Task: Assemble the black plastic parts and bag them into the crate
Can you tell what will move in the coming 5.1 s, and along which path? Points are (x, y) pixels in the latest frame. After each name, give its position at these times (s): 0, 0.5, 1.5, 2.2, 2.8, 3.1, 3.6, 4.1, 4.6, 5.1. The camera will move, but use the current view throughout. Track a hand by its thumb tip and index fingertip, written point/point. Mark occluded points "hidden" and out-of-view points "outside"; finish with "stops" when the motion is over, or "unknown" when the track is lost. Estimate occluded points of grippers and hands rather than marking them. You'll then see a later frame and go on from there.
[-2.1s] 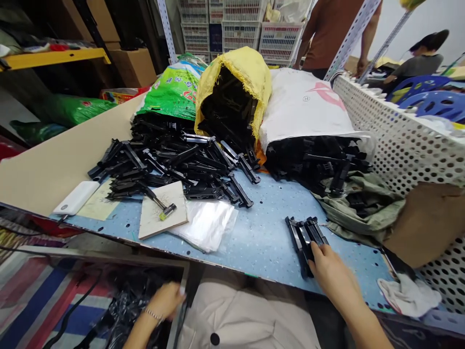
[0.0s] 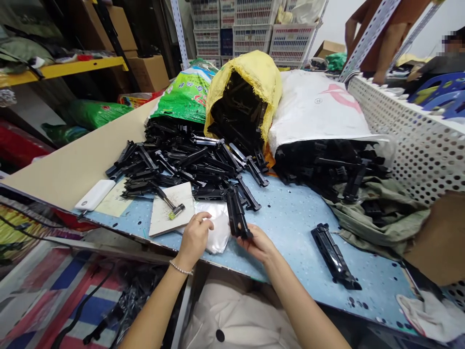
black plastic part bundle: (237, 213) (238, 244) hidden hidden hidden hidden hidden hidden hidden hidden
black plastic part bundle: (334, 256) (334, 256) (294, 249) (261, 231) (232, 229) (222, 228) hidden hidden hidden hidden
black plastic part: (248, 194) (248, 194) (248, 194) (248, 194) (248, 194) (248, 194) (246, 193) (258, 220) (274, 254) (262, 227)
left hand: (209, 227)/(213, 229) (214, 236)/(224, 215) (203, 280)/(193, 296) (218, 222)/(214, 226) (202, 225)/(213, 210) (218, 252)/(234, 229) (164, 341)/(167, 333) unknown
right hand: (237, 226)/(236, 226) (249, 256)/(241, 258) (303, 260)/(294, 252) (264, 243)/(258, 245) (235, 239)/(228, 242) (229, 238)/(227, 244) (246, 216)/(246, 205) (266, 234)/(260, 236) (282, 228)/(276, 232) (272, 235)/(271, 244)

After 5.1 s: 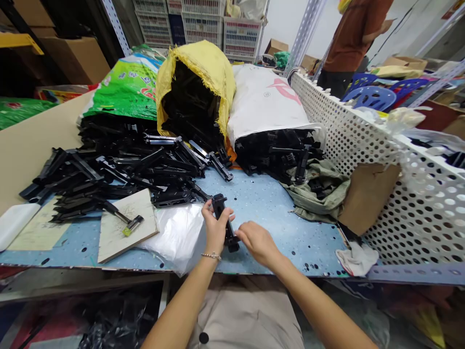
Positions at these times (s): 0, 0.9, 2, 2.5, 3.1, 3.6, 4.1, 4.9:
black plastic part: (225, 223) (275, 221) stops
black plastic part: (220, 167) (230, 219) (253, 233) (253, 233) (253, 233) (253, 233) hidden hidden
black plastic part: (198, 190) (198, 190) (209, 195) (227, 227) (233, 235) (235, 243) hidden hidden
black plastic part: hidden hidden hidden hidden (251, 168) (261, 174) (231, 223) (223, 239)
left hand: (231, 210)/(219, 204) (238, 207)/(234, 197) (214, 207)/(208, 201) (234, 218)/(233, 211) (233, 227)/(229, 213) (237, 217)/(231, 204) (234, 206)/(234, 200) (225, 221)/(222, 210)
right hand: (237, 228)/(238, 236) (242, 204)/(239, 198) (221, 208)/(222, 207) (237, 204)/(234, 202) (254, 179)/(248, 173) (268, 185)/(265, 185) (248, 207)/(243, 204) (245, 175)/(245, 174)

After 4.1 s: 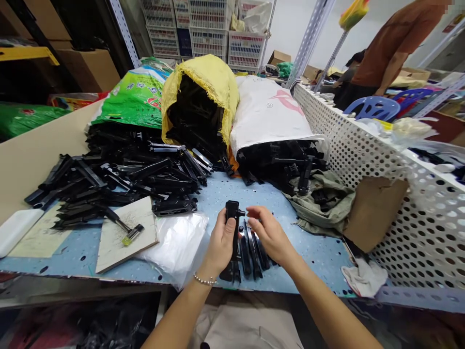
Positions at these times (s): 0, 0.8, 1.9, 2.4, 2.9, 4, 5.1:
black plastic part: (232, 238) (223, 252) hidden hidden hidden hidden hidden
black plastic part: hidden (246, 177) (219, 235) (215, 251) hidden hidden hidden
black plastic part bundle: hidden hidden hidden hidden (233, 243) (214, 248) (203, 241)
left hand: (236, 220)/(235, 213) (226, 233)/(223, 221) (228, 223)/(228, 216) (215, 248)/(206, 233) (228, 234)/(212, 221) (186, 249)/(185, 256) (178, 254)/(181, 253)
right hand: (249, 220)/(244, 217) (247, 186)/(247, 184) (237, 253)/(233, 245) (266, 199)/(261, 196) (232, 270)/(239, 236) (221, 269)/(209, 259) (207, 259)/(199, 252)

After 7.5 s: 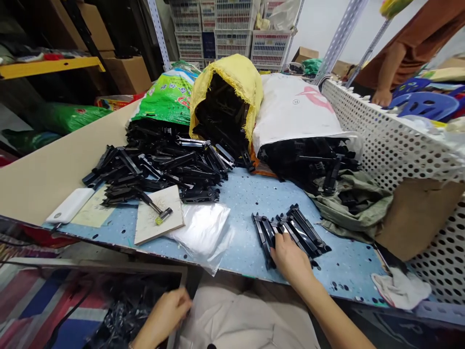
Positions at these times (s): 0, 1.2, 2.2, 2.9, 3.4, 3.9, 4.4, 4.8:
black plastic part bundle: (265, 239) (246, 233) (244, 240) (235, 235) (192, 258) hidden hidden hidden
clear plastic bag: (206, 233) (212, 229) (212, 226) (218, 224) (193, 248) hidden hidden hidden
left hand: (193, 302)/(189, 315) (205, 236)/(205, 236) (202, 234)/(210, 218) (206, 245)/(214, 224) (195, 298)/(209, 270) (185, 314)/(183, 325) (240, 237)/(234, 241) (242, 235)/(232, 241)
right hand: (274, 248)/(275, 246) (241, 250)/(238, 247) (247, 258)/(246, 260) (238, 248)/(229, 249) (231, 256)/(224, 247) (244, 231)/(246, 233) (249, 235)/(247, 238) (246, 239)/(247, 244)

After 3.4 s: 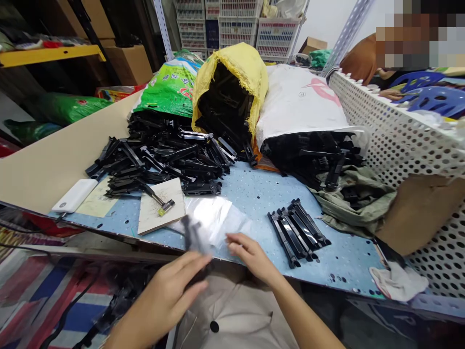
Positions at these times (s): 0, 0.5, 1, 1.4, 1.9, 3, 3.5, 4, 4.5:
black plastic part bundle: (285, 238) (285, 238) (285, 238) (285, 238) (285, 238) (284, 231) (298, 258) (199, 291) hidden
black plastic part bundle: (299, 234) (299, 234) (299, 234) (299, 234) (299, 234) (299, 234) (299, 234) (299, 234) (286, 236)
clear plastic bag: (234, 228) (235, 234) (237, 236) (240, 233) (246, 238) (254, 223) (278, 217) (201, 267) hidden
left hand: (198, 284)/(211, 258) (187, 299)/(185, 309) (241, 228)/(235, 232) (244, 227)/(233, 233) (245, 226)/(232, 233) (231, 221)/(240, 213) (264, 225)/(274, 206) (196, 301)/(215, 287) (203, 272)/(200, 279)
right hand: (232, 246)/(225, 238) (245, 223)/(247, 226) (250, 227)/(248, 230) (247, 231)/(248, 235) (250, 228)/(248, 232) (288, 242)/(286, 234) (310, 268)/(302, 271) (283, 247)/(275, 238) (293, 245)/(292, 239)

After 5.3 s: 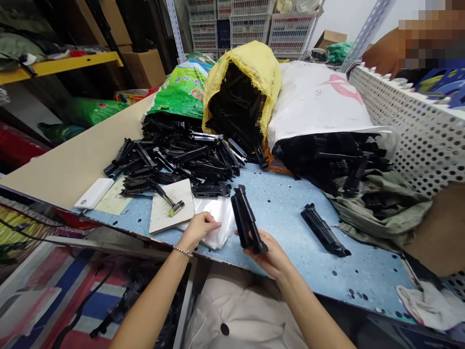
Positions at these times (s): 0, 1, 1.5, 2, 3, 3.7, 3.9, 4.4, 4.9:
black plastic part bundle: (247, 220) (230, 232) (192, 273) hidden hidden hidden hidden hidden hidden
black plastic part bundle: (324, 231) (324, 231) (324, 231) (302, 237) (231, 211) (241, 215) (235, 212) (246, 228) (240, 230)
clear plastic bag: (217, 222) (218, 226) (189, 263) hidden hidden hidden hidden hidden hidden
left hand: (223, 224)/(212, 226) (204, 221)/(214, 201) (194, 291)/(203, 277) unknown
right hand: (248, 233)/(242, 233) (240, 240)/(231, 246) (256, 247)/(250, 235) (312, 241)/(298, 236) (234, 223)/(232, 224) (240, 227)/(234, 223) (237, 225)/(232, 223) (246, 239)/(235, 239) (243, 243)/(235, 245)

